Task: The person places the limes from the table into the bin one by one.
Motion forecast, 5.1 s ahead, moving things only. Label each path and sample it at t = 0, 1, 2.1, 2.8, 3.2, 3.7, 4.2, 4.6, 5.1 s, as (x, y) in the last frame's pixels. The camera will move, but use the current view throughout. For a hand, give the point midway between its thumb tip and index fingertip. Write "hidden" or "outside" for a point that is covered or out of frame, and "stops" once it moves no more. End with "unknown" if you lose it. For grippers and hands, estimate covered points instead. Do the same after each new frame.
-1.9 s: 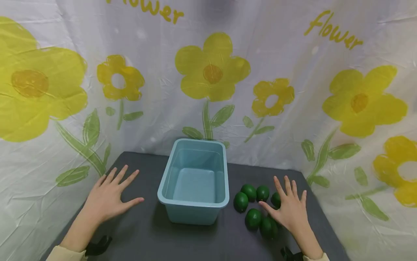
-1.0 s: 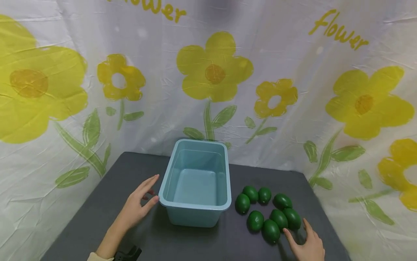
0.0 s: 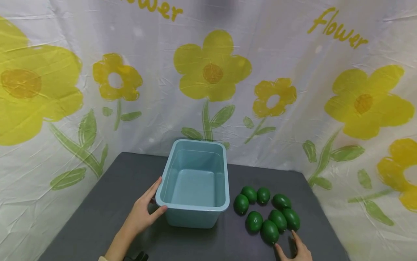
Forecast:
green lime: (270, 232) (270, 232) (274, 229) (278, 222) (280, 217) (277, 211) (274, 203) (266, 197) (254, 189)
right hand: (281, 237) (267, 232) (272, 228) (276, 222) (278, 216) (276, 210) (271, 199) (264, 195) (251, 188)

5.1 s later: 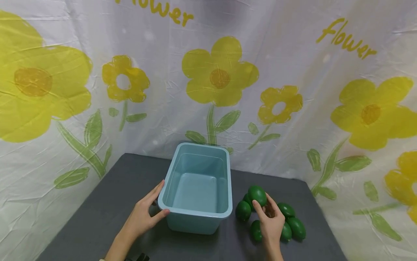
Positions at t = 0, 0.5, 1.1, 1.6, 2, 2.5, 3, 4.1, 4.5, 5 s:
green lime: (257, 196) (243, 188) (224, 183) (179, 204) stops
right hand: (254, 194) (240, 186) (221, 183) (221, 180) (223, 182) (228, 187) (238, 197) (266, 223) (266, 231) (260, 237)

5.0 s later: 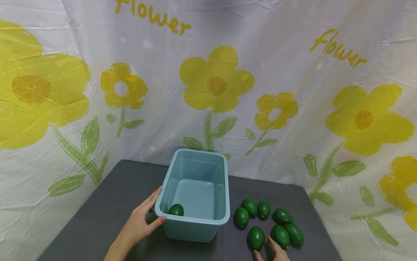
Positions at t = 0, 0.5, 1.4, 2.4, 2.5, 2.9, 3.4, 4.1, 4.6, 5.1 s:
green lime: (256, 239) (255, 237) (256, 234) (259, 226) (259, 226) (259, 224) (255, 218) (250, 207) (245, 203) (236, 199)
right hand: (258, 244) (251, 239) (254, 235) (257, 226) (257, 226) (257, 224) (252, 217) (248, 207) (243, 202) (234, 198)

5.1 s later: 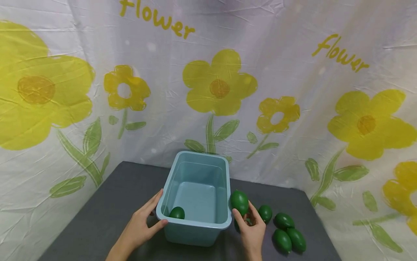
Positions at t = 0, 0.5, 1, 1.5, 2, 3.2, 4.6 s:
green lime: (239, 202) (231, 195) (220, 189) (210, 202) (199, 217) stops
right hand: (236, 202) (227, 194) (218, 188) (218, 188) (226, 191) (247, 205) (242, 228)

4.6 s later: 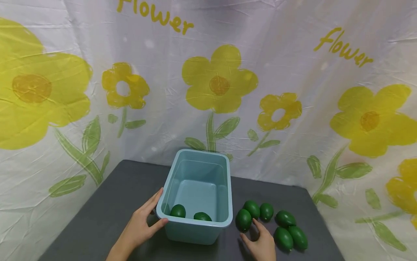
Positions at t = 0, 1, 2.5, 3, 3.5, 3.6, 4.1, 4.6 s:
green lime: (243, 220) (240, 216) (250, 207) (251, 201) (250, 196) (250, 195) (246, 190) (238, 188)
right hand: (243, 226) (240, 219) (248, 208) (250, 203) (249, 198) (249, 197) (245, 192) (237, 191)

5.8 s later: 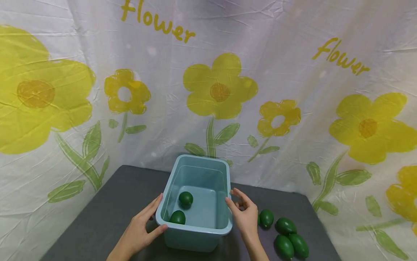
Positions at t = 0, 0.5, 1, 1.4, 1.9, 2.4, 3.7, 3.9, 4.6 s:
right hand: (226, 192) (231, 195) (240, 200) (246, 205) (254, 212) (259, 220) (247, 218) stops

